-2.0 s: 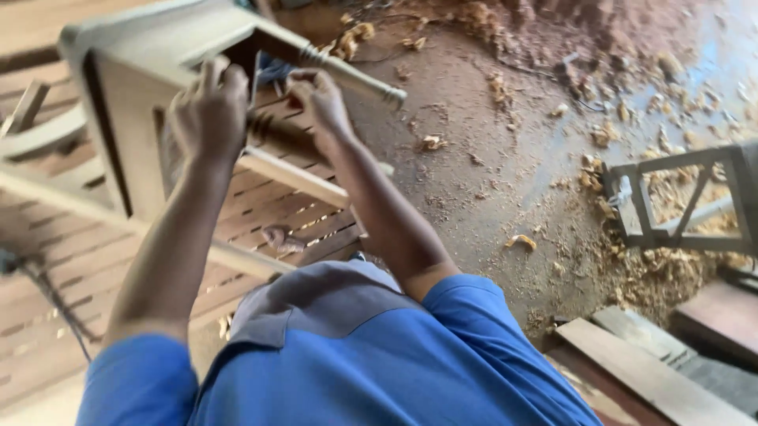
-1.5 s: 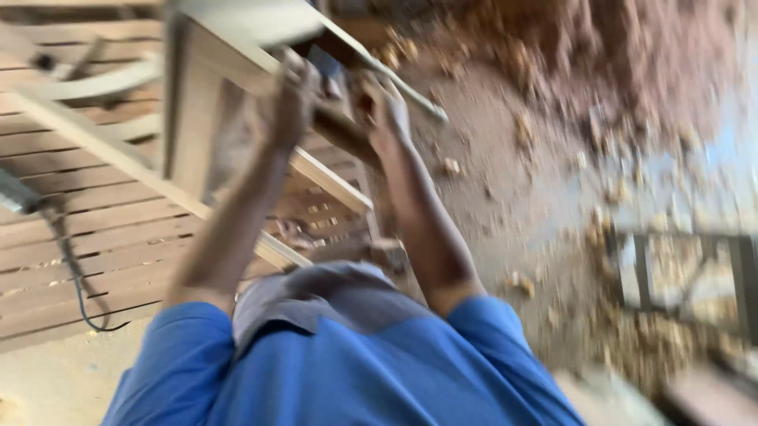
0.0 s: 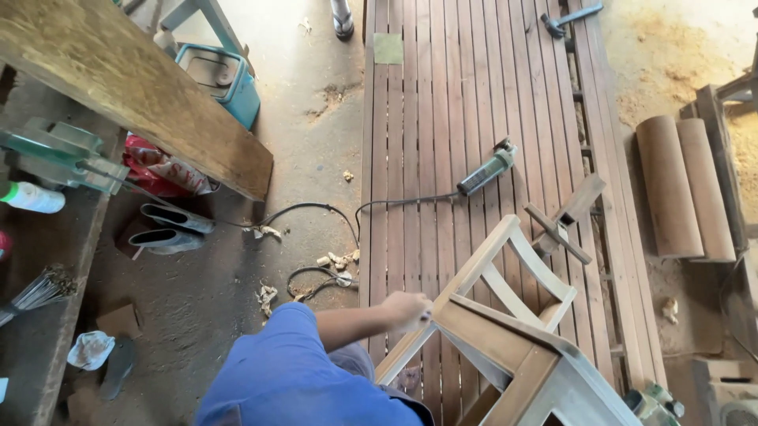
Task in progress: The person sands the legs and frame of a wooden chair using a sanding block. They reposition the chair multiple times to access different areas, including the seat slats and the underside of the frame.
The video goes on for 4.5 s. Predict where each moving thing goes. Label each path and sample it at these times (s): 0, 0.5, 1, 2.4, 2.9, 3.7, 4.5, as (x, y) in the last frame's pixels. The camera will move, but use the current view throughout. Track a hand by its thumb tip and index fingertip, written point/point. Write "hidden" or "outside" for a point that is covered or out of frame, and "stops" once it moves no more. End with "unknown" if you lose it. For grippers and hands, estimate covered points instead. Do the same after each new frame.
wooden chair with turned legs: (521, 361) (520, 357) (532, 403) outside (493, 425) outside (559, 398)
reddish-brown sanding block: hidden hidden (364, 379) outside outside outside hidden
left hand: (426, 324)/(424, 318) (414, 326)/(417, 323) (372, 394)/(366, 381) outside (430, 417)/(414, 406) outside outside

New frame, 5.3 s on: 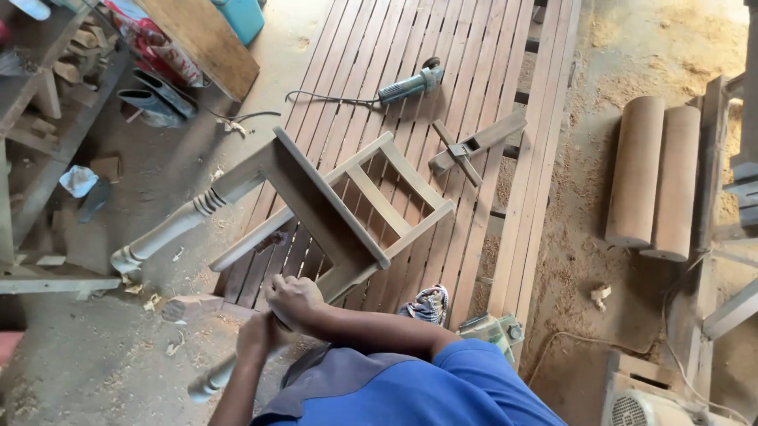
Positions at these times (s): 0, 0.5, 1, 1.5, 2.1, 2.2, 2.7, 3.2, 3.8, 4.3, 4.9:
reddish-brown sanding block: (280, 317) (282, 318) (281, 318) (281, 314) (282, 318) (283, 316) (281, 313) (284, 310) (279, 299) (274, 292) (276, 293)
left hand: (287, 326)/(277, 332) (284, 328)/(284, 333) (274, 324)/(279, 326) (296, 326)/(281, 321) (295, 323)/(282, 329) (290, 323)/(282, 331) (296, 322)/(282, 327) (291, 321)/(279, 323) (291, 336)/(265, 323) stops
right hand: (276, 296)/(275, 293) (297, 305)/(285, 305) (280, 299)/(277, 297) (280, 291)/(279, 292) (282, 300)/(283, 299) (282, 298)/(282, 298) (278, 290)/(280, 293) (287, 295)/(281, 291) (286, 298)/(287, 297) stops

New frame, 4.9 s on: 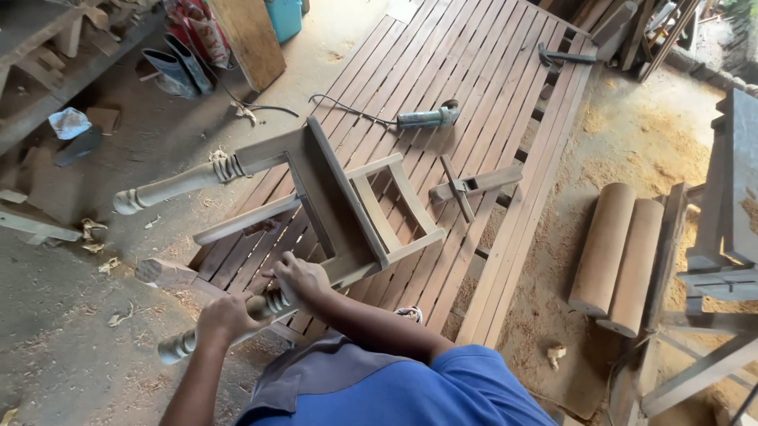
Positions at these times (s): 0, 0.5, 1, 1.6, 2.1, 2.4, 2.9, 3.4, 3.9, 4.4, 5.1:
wooden chair with turned legs: (332, 206) (324, 208) (318, 212) (296, 243) (274, 256) (284, 219) (305, 214) stops
reddish-brown sanding block: (271, 275) (271, 276) (272, 285) (317, 373) (298, 400) (276, 299) (269, 270) (261, 270) (264, 267) (259, 273) (258, 272)
left hand: (273, 327)/(250, 318) (273, 323)/(251, 317) (265, 321)/(254, 312) (268, 324)/(251, 303) (260, 316)/(258, 314) (241, 317)/(246, 315) (229, 324)/(237, 320) stops
right hand: (283, 281)/(282, 277) (283, 282)/(280, 275) (282, 290)/(284, 282) (309, 367)/(320, 372) (294, 399)/(301, 397) (273, 300)/(274, 292) (269, 277)/(275, 271) (268, 277)/(265, 263) (268, 277)/(265, 257) (270, 288)/(260, 263) (266, 290)/(260, 262)

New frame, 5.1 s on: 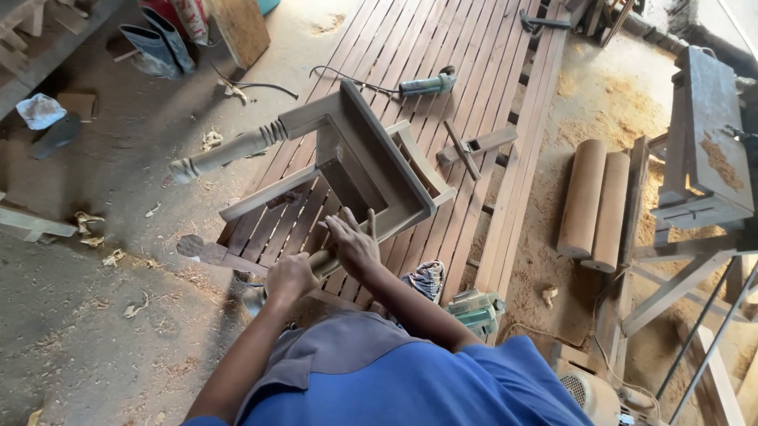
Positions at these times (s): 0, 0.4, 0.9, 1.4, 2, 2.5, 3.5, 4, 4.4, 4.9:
wooden chair with turned legs: (359, 168) (358, 167) (354, 167) (341, 178) (338, 178) (345, 178) (348, 179) (361, 198) (366, 210) (360, 211)
reddish-brown sanding block: (326, 227) (327, 229) (321, 226) (325, 228) (338, 240) (328, 243) (359, 276) (412, 314) (402, 287) (332, 242)
left hand: (304, 276)/(308, 274) (304, 277)/(308, 273) (303, 276)/(307, 272) (303, 271)/(310, 268) (304, 273)/(304, 271) (300, 274)/(302, 272) (311, 276)/(304, 259) (349, 266)/(341, 268) (324, 281)/(315, 282) (290, 296)/(275, 290)
right hand: (334, 243)/(327, 218) (335, 242)/(329, 222) (333, 240)/(325, 217) (332, 245)/(321, 220) (352, 252)/(335, 228) (345, 255)/(324, 233) (372, 282)/(354, 266) (417, 317)/(412, 305) (405, 294)/(401, 281) (352, 260)/(330, 235)

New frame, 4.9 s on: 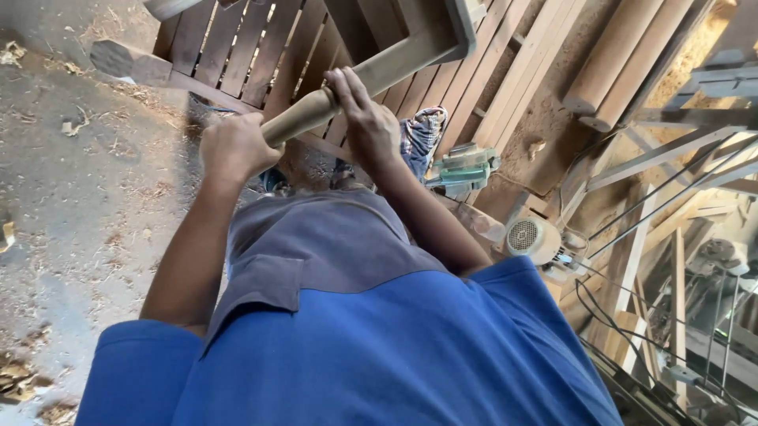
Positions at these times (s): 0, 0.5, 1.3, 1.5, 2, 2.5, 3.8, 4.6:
wooden chair with turned legs: (379, 41) (359, 56) (331, 76) (331, 76) (331, 76) (331, 76) outside (303, 15)
reddish-brown sanding block: (335, 85) (329, 91) (237, 145) (281, 117) (250, 143) (302, 123) (263, 139) (272, 121)
left hand: (281, 154)/(261, 145) (279, 139)/(262, 114) (105, 166)/(146, 170) (137, 169)/(153, 173) (249, 160)/(246, 143) (320, 151)/(307, 133) (241, 160)/(234, 131) (156, 270)/(153, 257)
right hand: (360, 113)/(334, 75) (360, 123)/(334, 84) (285, 158)/(242, 128) (306, 145)/(270, 116) (258, 148)/(253, 151) (310, 117)/(307, 125) (291, 152)/(284, 137) (292, 144)/(275, 127)

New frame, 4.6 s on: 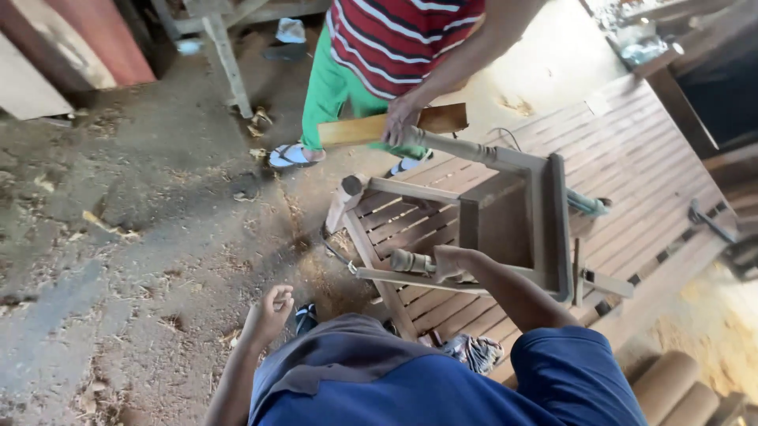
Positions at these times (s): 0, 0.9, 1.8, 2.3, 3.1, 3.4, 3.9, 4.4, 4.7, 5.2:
wooden chair with turned legs: (497, 225) (507, 223) (487, 211) (455, 216) (475, 219) (496, 218) (524, 216) (531, 229) (532, 204) (532, 207)
reddish-brown sanding block: (434, 263) hidden hidden hidden hidden (430, 270) (440, 268) (453, 276) (449, 268) (447, 269)
left hand: (291, 300)/(292, 292) (289, 329)/(285, 319) (284, 339)/(275, 331) (270, 331)/(262, 324) (303, 338)/(292, 328) (385, 298)/(375, 265) (407, 248)/(400, 235) (413, 271)/(407, 263) (414, 267)/(409, 264) (412, 265)/(408, 265)
right hand: (438, 282)/(431, 268) (439, 273)/(443, 259) (442, 277)/(442, 256) (412, 282)/(407, 251) (424, 278)/(420, 233) (431, 277)/(416, 248) (446, 279)/(434, 249) (446, 279)/(440, 253) (450, 267)/(446, 257) (448, 268)/(441, 253)

